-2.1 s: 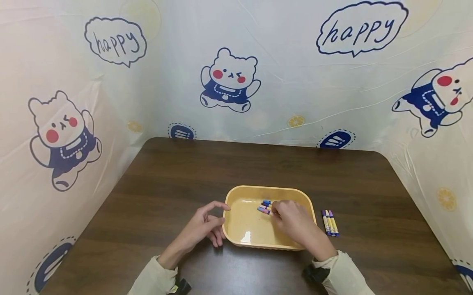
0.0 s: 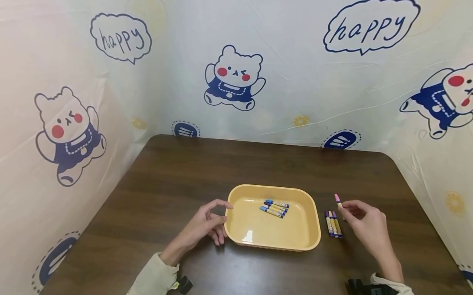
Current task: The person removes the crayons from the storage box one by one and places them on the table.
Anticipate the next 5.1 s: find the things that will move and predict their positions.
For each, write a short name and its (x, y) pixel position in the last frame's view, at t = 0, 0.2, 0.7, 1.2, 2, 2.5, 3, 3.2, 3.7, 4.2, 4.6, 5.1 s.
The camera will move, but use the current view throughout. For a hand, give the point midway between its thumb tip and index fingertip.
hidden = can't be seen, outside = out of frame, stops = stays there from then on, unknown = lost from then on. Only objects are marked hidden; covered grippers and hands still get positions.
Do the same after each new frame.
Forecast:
pink crayon: (341, 207) (342, 211) (343, 219) (340, 223) stops
right hand: (334, 207) (335, 211) (337, 220) (336, 224) (334, 224) (334, 224) (331, 215) (322, 210) (297, 202) (272, 205) (264, 212) (265, 218)

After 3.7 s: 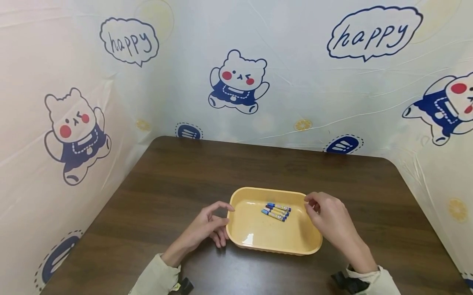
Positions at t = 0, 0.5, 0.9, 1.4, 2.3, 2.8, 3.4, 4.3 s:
light blue crayon: (273, 215) (273, 215) (273, 215) (271, 216) (271, 221) (276, 218) (277, 216) (282, 211)
right hand: (299, 205) (274, 208) (266, 215) (267, 221) (265, 223) (269, 220) (271, 218) (274, 212)

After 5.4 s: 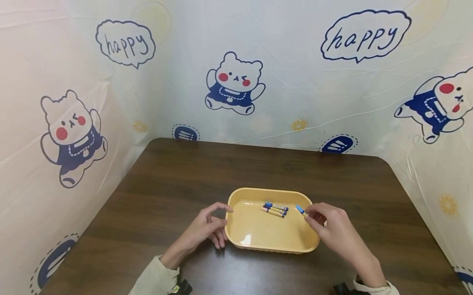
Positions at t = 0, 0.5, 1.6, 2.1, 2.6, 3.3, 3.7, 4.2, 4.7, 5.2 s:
light blue crayon: (306, 216) (324, 214) (342, 223) stops
right hand: (299, 218) (316, 217) (334, 223) (334, 225) (335, 225) (336, 225) (336, 224) (329, 211) (286, 207) (266, 216)

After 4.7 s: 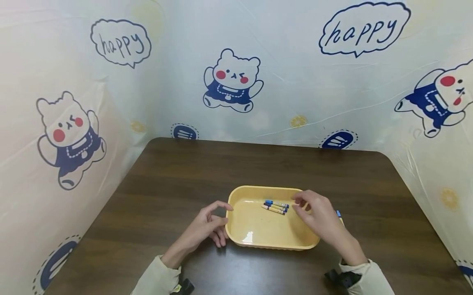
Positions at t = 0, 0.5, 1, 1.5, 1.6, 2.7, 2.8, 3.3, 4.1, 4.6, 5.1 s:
peach crayon: (273, 210) (273, 210) (274, 216) (275, 210) (277, 210) (343, 208) (344, 212) (346, 222) stops
right hand: (286, 204) (266, 214) (270, 218) (271, 213) (273, 212) (336, 210) (338, 214) (341, 223) (340, 221) (318, 210) (279, 203)

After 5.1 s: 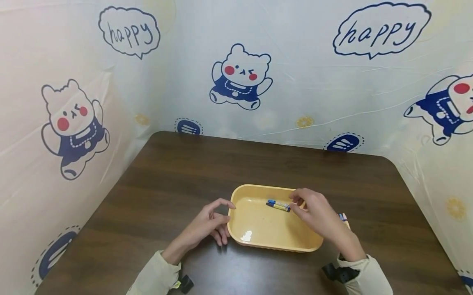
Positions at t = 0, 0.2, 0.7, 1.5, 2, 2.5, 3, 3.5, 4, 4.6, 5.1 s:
dark blue crayon: (278, 206) (278, 206) (277, 210) (276, 213) (276, 213) (276, 214) (275, 213) (278, 209) (290, 203) (333, 205) (356, 217)
right hand: (283, 204) (274, 206) (272, 211) (268, 214) (268, 214) (267, 215) (267, 214) (271, 210) (283, 206) (324, 204) (349, 216)

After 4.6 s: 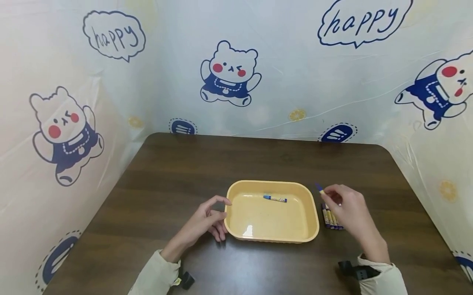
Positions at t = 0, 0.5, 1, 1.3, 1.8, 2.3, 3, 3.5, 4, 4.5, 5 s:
dark blue crayon: (324, 196) (349, 207) (348, 214) stops
right hand: (316, 196) (342, 206) (345, 217) (343, 215) (343, 214) (339, 207) (281, 197) (266, 198) (267, 206) stops

